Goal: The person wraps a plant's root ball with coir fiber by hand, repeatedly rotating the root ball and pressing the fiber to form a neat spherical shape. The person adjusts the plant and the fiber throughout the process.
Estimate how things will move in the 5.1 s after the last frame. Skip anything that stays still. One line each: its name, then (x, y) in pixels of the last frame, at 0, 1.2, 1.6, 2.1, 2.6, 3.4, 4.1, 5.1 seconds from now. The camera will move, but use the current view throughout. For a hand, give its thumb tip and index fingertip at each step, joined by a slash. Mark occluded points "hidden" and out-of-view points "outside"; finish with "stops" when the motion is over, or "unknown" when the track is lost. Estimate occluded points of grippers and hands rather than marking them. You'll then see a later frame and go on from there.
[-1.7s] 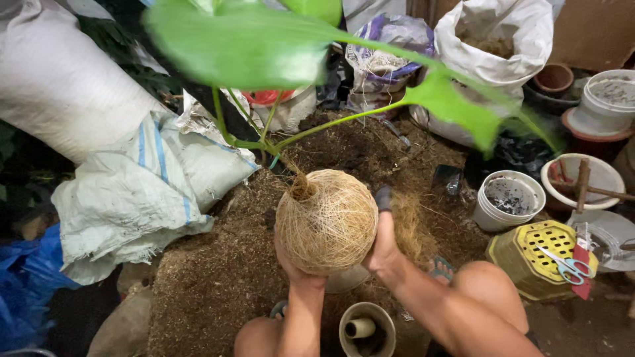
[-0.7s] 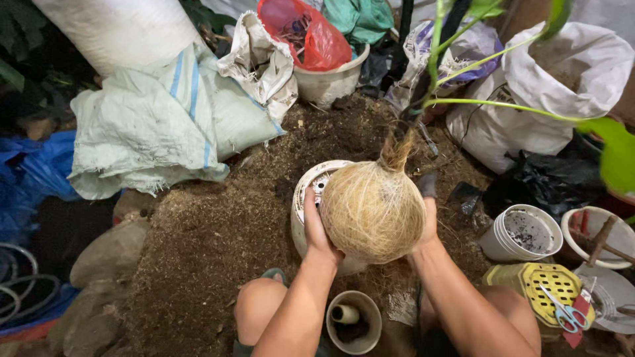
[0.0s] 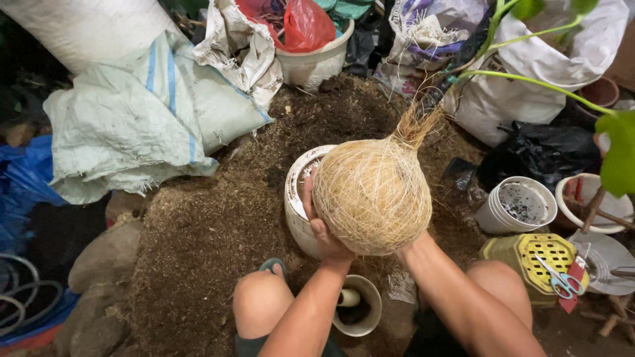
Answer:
leafy plant with coir-wrapped root ball: (372, 196) (341, 181) (339, 187) (346, 187) (344, 178) (344, 188) (350, 187) (360, 203)
right hand: (406, 168)/(375, 163) (412, 151)/(372, 149) (405, 167)/(368, 159) (416, 182)/(378, 164) (403, 156)/(361, 148) (413, 156)/(373, 146) (385, 128)/(380, 121) (372, 157)/(371, 143)

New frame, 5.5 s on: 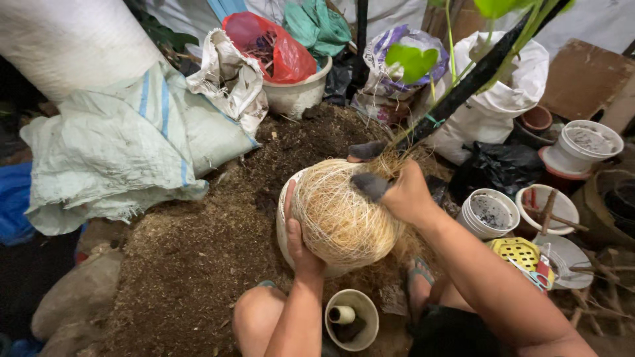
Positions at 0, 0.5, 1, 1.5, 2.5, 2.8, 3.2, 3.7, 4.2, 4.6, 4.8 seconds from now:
leafy plant with coir-wrapped root ball: (345, 212) (328, 200) (323, 203) (320, 199) (328, 206) (321, 202) (324, 196) (341, 202) (341, 208) (335, 207) (330, 206)
left hand: (284, 219)/(295, 182) (274, 209)/(305, 183) (271, 218)/(296, 188) (272, 215)/(297, 186) (273, 218)/(299, 193) (266, 223)/(288, 191) (270, 218)/(291, 189) (286, 187)/(313, 178) (291, 197)/(313, 185) (287, 207)/(311, 190) (290, 205)/(306, 184)
right hand: (357, 179)/(358, 157) (333, 184)/(337, 154) (336, 175)/(339, 162) (321, 196)/(344, 167) (369, 210)/(358, 158) (369, 186)/(370, 165) (389, 175)/(349, 167) (395, 181)/(366, 182) (400, 179)/(353, 184) (396, 186)/(355, 184) (385, 195)/(361, 188)

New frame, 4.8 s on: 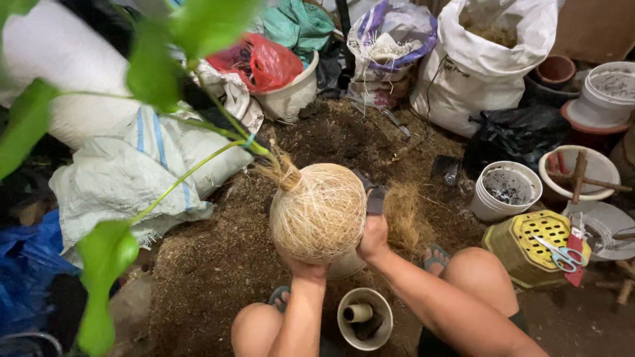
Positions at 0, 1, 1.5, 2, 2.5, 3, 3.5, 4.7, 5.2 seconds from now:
leafy plant with coir-wrapped root ball: (319, 212) (310, 205) (332, 190) (336, 209) (348, 219) (350, 217) (353, 217) (309, 200) (312, 207)
left hand: (275, 218)/(290, 195) (263, 230)/(279, 196) (270, 198)/(294, 184) (271, 203)/(289, 179) (270, 204)/(300, 185) (269, 222)/(287, 193) (316, 273)/(288, 204) (251, 222)/(281, 190) (262, 208)/(287, 187)
right hand: (374, 194)/(353, 189) (361, 210)/(350, 187) (384, 164)/(349, 166) (374, 177)/(342, 179) (366, 185)/(348, 188) (367, 191)/(350, 194) (372, 193)/(353, 194) (384, 177)/(356, 164) (377, 174)/(351, 159)

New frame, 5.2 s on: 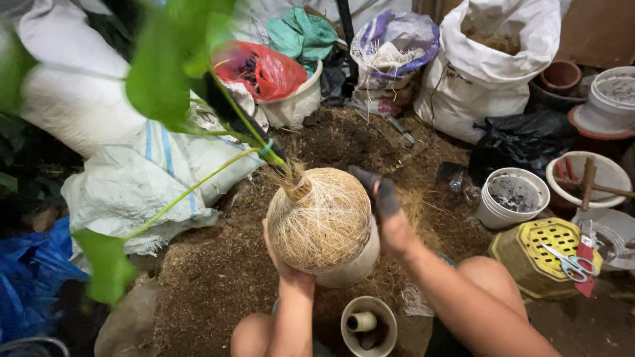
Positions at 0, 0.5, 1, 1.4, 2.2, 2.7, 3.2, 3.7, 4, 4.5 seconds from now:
leafy plant with coir-wrapped root ball: (319, 219) (339, 236) (349, 243) (332, 235) (332, 238) (346, 226) (345, 229) (333, 222) (318, 221) (302, 218)
left hand: (270, 221)/(294, 199) (284, 217)/(313, 203) (288, 230)/(303, 204) (263, 237)/(295, 216) (277, 227)/(312, 211) (303, 224)/(300, 200) (305, 256)/(288, 216) (278, 240)/(301, 214) (273, 239)/(295, 208) (266, 238)/(282, 204)
right hand: (383, 186)/(357, 171) (376, 169)/(336, 187) (378, 189)/(352, 194) (378, 187)/(346, 201) (372, 179)/(336, 199) (369, 197)/(351, 196) (374, 200)/(357, 196) (390, 197)/(353, 196) (333, 234)/(348, 178) (293, 247)/(323, 175)

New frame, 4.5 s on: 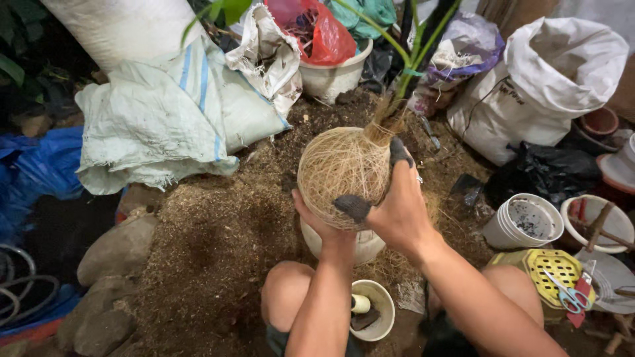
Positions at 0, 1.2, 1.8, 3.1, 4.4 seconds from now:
leafy plant with coir-wrapped root ball: (344, 178) (335, 181) (334, 180) (321, 185) (373, 200)
left hand: (294, 192)/(317, 163) (282, 192)/(307, 160) (284, 194)/(307, 161) (292, 196)/(314, 171) (325, 190)/(345, 179)
right hand: (342, 201)/(390, 136) (338, 224)/(381, 140) (342, 189)/(367, 128) (357, 208)/(384, 143) (428, 154)/(391, 154)

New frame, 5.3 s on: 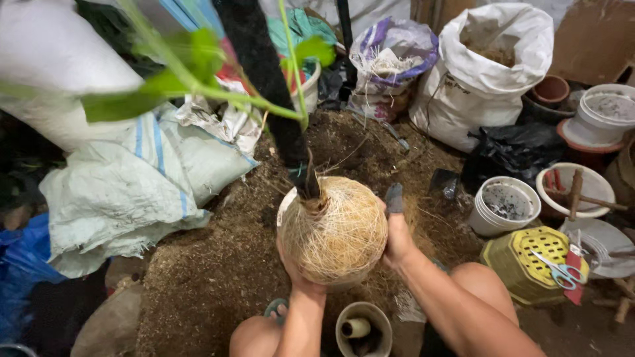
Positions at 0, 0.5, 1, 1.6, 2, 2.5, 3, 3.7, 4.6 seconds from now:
leafy plant with coir-wrapped root ball: (333, 229) (343, 234) (339, 233) (345, 226) (323, 226) (324, 237) (324, 225) (337, 238) (345, 244)
left hand: (281, 229)/(303, 209) (277, 221)/(308, 212) (284, 230)/(284, 206) (325, 269)/(288, 226) (268, 239)/(297, 206) (281, 234)/(313, 212) (276, 237)/(303, 212) (301, 237)/(330, 223) (309, 238)/(338, 226)
right hand: (400, 188)/(353, 192) (387, 186)/(350, 196) (382, 196)/(345, 203) (382, 199)/(355, 199) (389, 194)/(353, 200) (379, 192)/(341, 196) (390, 181)/(353, 179) (385, 171)/(340, 186) (385, 166)/(346, 189)

